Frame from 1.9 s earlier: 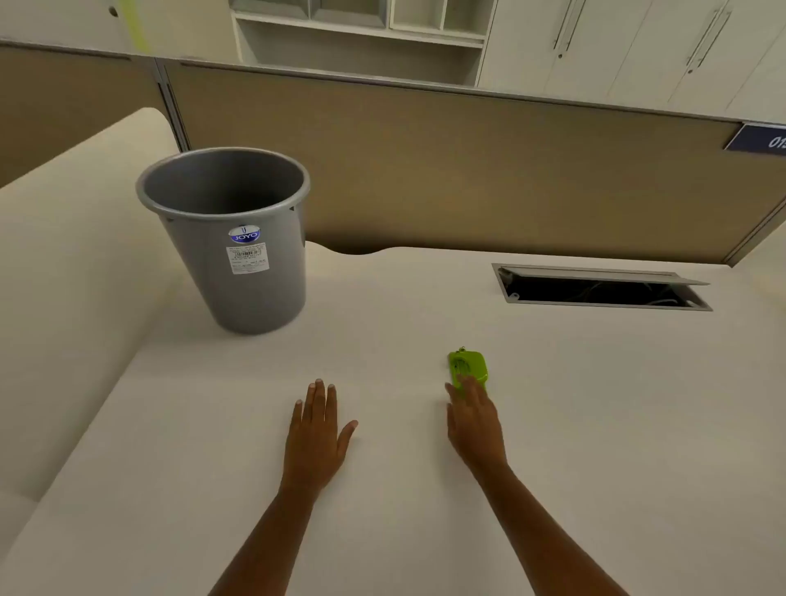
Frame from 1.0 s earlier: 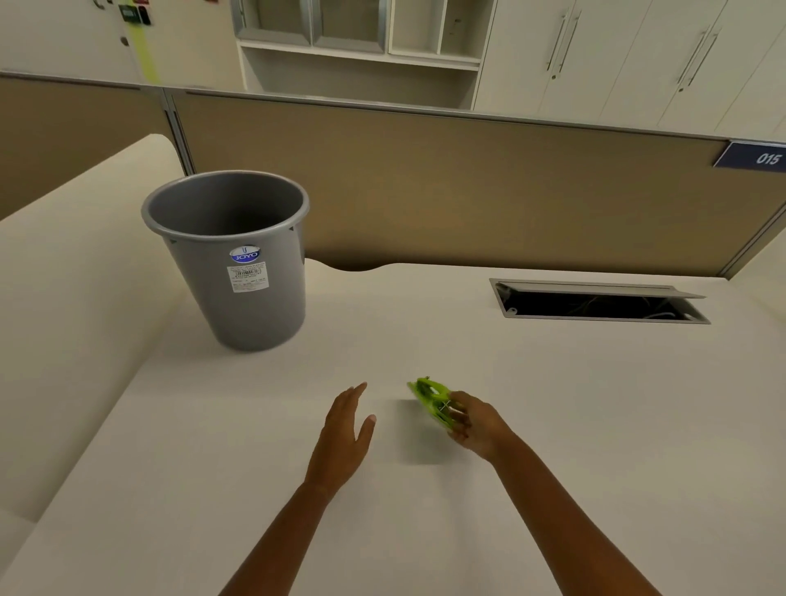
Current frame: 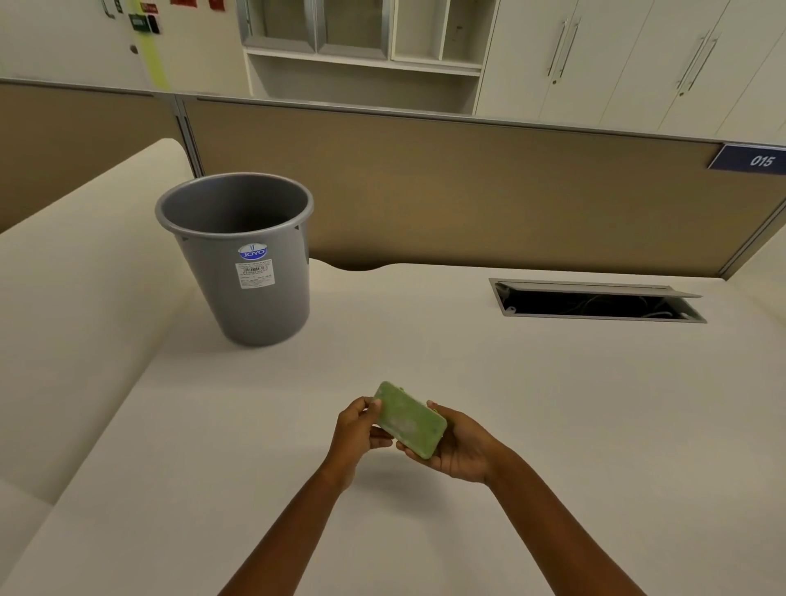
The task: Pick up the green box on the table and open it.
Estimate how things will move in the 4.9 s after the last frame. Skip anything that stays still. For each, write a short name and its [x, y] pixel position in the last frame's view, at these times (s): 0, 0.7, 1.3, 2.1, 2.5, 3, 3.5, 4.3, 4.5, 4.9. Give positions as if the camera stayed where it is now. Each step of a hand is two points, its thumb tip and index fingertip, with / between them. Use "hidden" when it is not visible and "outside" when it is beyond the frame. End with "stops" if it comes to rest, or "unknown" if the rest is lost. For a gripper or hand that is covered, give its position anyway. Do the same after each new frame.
green plastic box (hole punch): [410, 420] [396, 438] [395, 442] [387, 453] [388, 449] [372, 421] [378, 420] [393, 424] [398, 418] [401, 416]
left hand: [378, 398]/[391, 408] [364, 398]/[395, 406] [361, 407]/[394, 408] [367, 417]/[401, 428] [369, 409]/[400, 423] [350, 390]/[379, 392] [358, 394]/[386, 392] [372, 409]/[398, 405] [382, 427]/[406, 422] [378, 430]/[403, 426]
right hand: [422, 404]/[401, 424] [391, 426]/[401, 424] [393, 429]/[404, 427] [404, 397]/[387, 423] [408, 405]/[395, 422] [400, 431]/[384, 436] [406, 444]/[393, 440] [397, 401]/[392, 419] [406, 396]/[398, 410] [412, 394]/[406, 409]

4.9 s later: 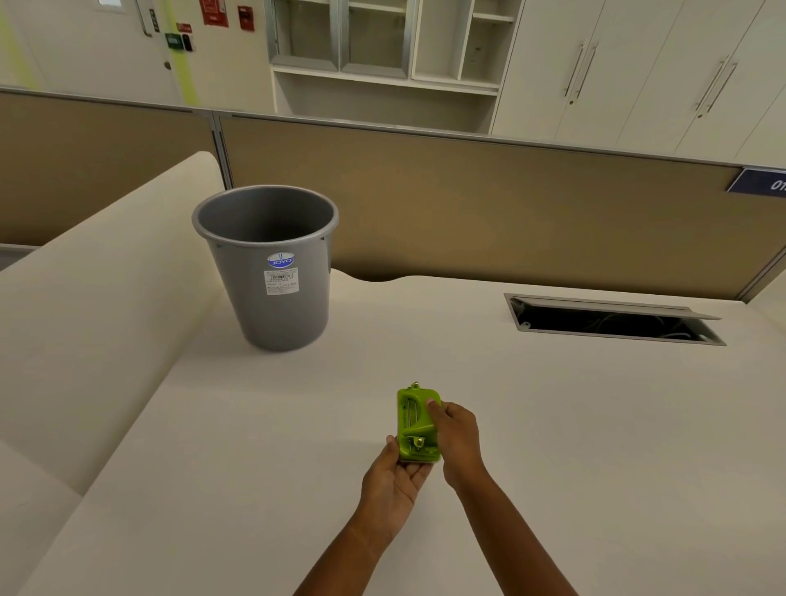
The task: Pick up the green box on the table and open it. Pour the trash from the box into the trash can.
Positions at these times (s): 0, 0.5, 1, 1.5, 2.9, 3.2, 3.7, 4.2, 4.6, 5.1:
green plastic box (hole punch): [419, 424] [409, 431] [417, 415] [446, 410] [477, 439] [472, 438] [479, 432] stops
transparent plastic tray: hidden hidden [410, 440] [409, 433] [391, 426] [395, 420] [397, 419] [383, 398] [349, 302] [311, 212]
left hand: [395, 437]/[420, 434] [388, 415]/[421, 412] [390, 417]/[422, 416] [391, 412]/[422, 408] [369, 407]/[394, 403] [372, 407]/[397, 405] [377, 409]/[389, 407] [340, 380]/[334, 371] [274, 264]/[221, 245] [272, 234]/[206, 220]
right hand: [429, 403]/[424, 417] [412, 405]/[408, 419] [432, 407]/[424, 407] [448, 412]/[431, 411] [485, 424]/[482, 442] [476, 406]/[473, 408] [423, 414]/[391, 419] [399, 394]/[370, 395] [364, 300]/[338, 305] [324, 209]/[305, 215]

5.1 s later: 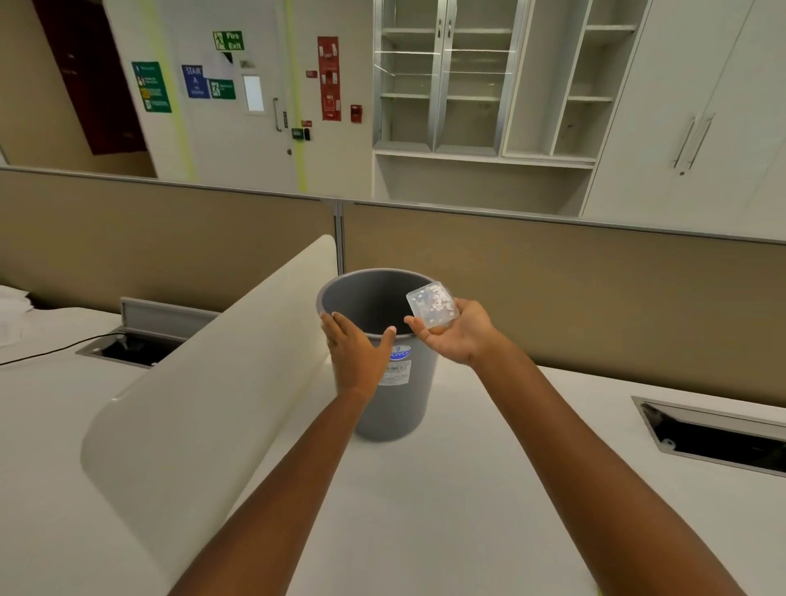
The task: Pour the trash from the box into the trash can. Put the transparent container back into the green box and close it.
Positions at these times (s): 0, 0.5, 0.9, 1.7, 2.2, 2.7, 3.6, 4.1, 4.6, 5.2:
green plastic box (hole punch): [605, 580] [605, 580] [605, 580] [605, 580] [605, 580] [605, 580] [605, 580] [593, 594] [592, 594] [529, 547]
transparent plastic tray: [432, 305] [385, 308] [384, 324] [406, 292] [402, 293] [447, 322] [537, 529] [520, 543] [513, 556] [535, 571]
left hand: [392, 326]/[330, 307] [391, 325]/[328, 308] [393, 326]/[329, 307] [393, 326]/[328, 305] [392, 326]/[330, 306] [389, 329]/[334, 313] [498, 494]/[554, 506] [493, 505]/[540, 523] [491, 519]/[536, 533] [508, 532]/[559, 549]
right hand: [448, 304]/[424, 306] [388, 296]/[394, 308] [373, 307]/[380, 322] [431, 281]/[421, 293] [428, 284]/[417, 296] [476, 323]/[456, 332] [566, 544]/[545, 546] outside outside [585, 569]/[580, 554]

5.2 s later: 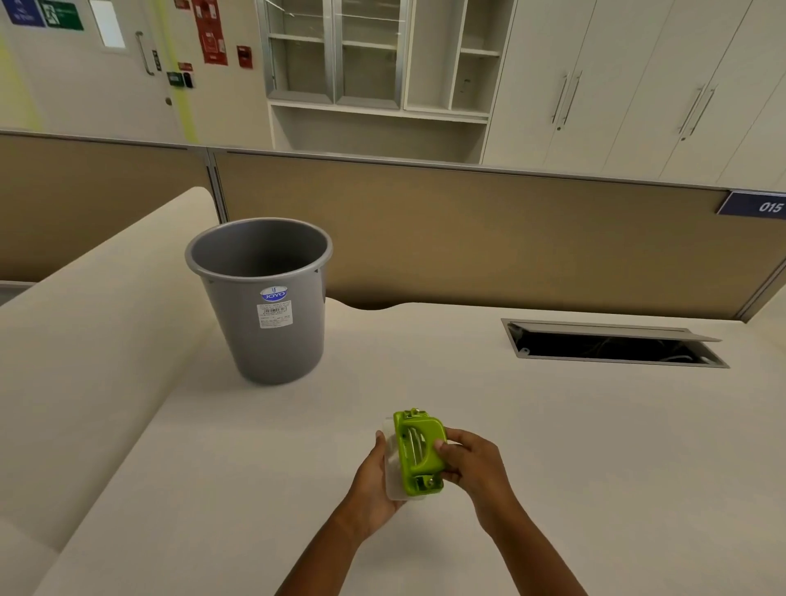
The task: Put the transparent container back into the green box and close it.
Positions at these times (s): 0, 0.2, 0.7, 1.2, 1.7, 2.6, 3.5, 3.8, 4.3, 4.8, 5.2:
green plastic box (hole punch): [420, 452] [413, 455] [413, 454] [409, 454] [401, 453] [402, 459] [434, 446] [433, 444] [404, 457] [409, 470] [439, 470]
left hand: [382, 434]/[422, 438] [383, 432]/[423, 436] [387, 432]/[424, 431] [386, 417]/[413, 420] [372, 413]/[395, 421] [379, 416]/[394, 425] [414, 471]/[422, 459] [416, 459]/[435, 462] [391, 447]/[408, 442] [395, 459]/[411, 457] [381, 464]/[387, 458]
right hand: [434, 445]/[429, 434] [427, 448]/[420, 436] [425, 448]/[420, 437] [418, 463]/[415, 450] [431, 442]/[421, 447] [429, 451]/[413, 456] [439, 446]/[431, 457] [440, 445]/[442, 464] [435, 487]/[432, 471] [422, 461]/[414, 468] [450, 470]/[451, 482]

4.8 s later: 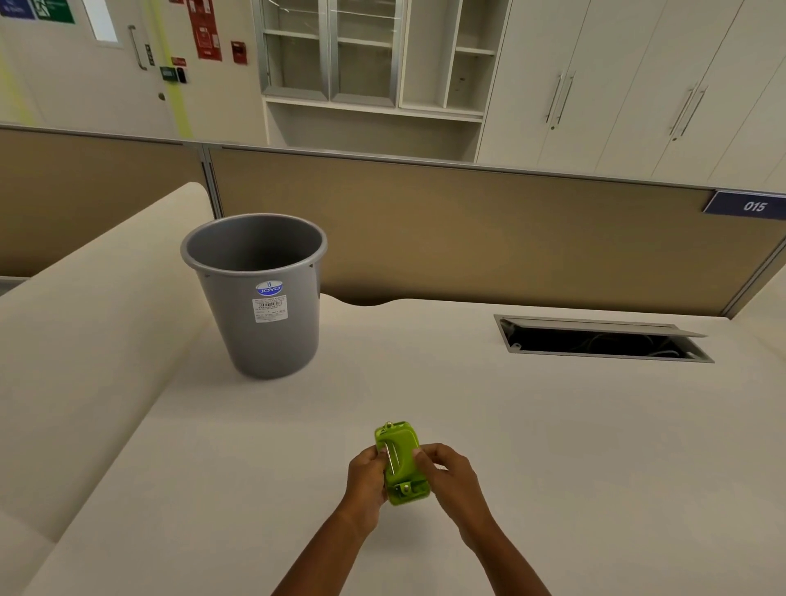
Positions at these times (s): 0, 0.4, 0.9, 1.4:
green plastic box (hole punch): [403, 462] [432, 461] [459, 448] [459, 445]
left hand: [388, 449]/[404, 447] [375, 455]/[381, 449] [364, 470]/[351, 439] [361, 458]/[353, 487]
right hand: [415, 450]/[407, 457] [442, 460]/[443, 471] [470, 446]/[470, 458] [470, 442]/[467, 445]

